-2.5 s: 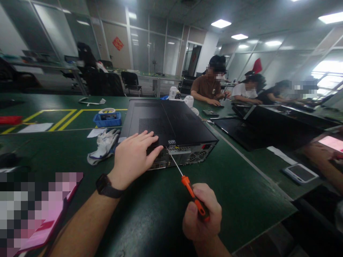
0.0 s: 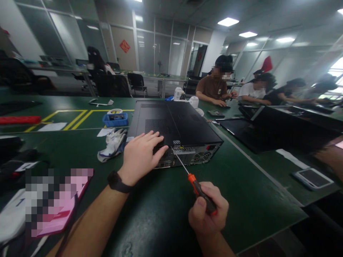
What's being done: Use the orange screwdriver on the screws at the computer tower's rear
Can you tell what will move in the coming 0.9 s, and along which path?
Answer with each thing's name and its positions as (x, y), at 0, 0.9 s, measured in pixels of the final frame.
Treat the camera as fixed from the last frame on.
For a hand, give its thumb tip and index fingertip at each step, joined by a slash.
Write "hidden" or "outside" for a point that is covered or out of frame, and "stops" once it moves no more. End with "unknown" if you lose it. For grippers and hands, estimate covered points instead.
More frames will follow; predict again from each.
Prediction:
left hand: (165, 146)/(163, 139) (82, 217)/(71, 206)
right hand: (198, 197)/(203, 190) (200, 190)/(206, 184)

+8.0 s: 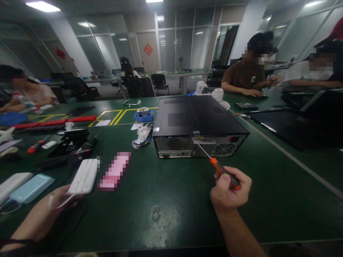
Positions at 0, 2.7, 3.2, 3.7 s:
left hand: (81, 190)/(78, 189) (91, 173)/(87, 183) unknown

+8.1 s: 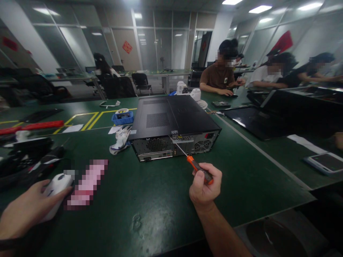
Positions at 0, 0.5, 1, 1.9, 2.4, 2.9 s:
white power bank: hidden (58, 189) (52, 195) stops
pink smartphone: (88, 183) (88, 183) (88, 183) (94, 176) (102, 174) (101, 174)

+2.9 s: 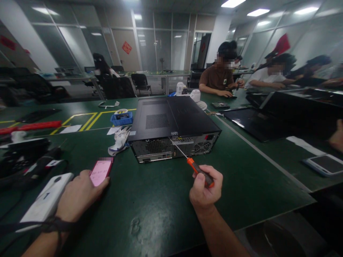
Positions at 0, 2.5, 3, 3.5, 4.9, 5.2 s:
right hand: (198, 174)/(201, 167) (198, 174)/(201, 168) (198, 174)/(201, 168) (198, 174)/(201, 168) (194, 178)/(196, 171) (191, 178)/(193, 172)

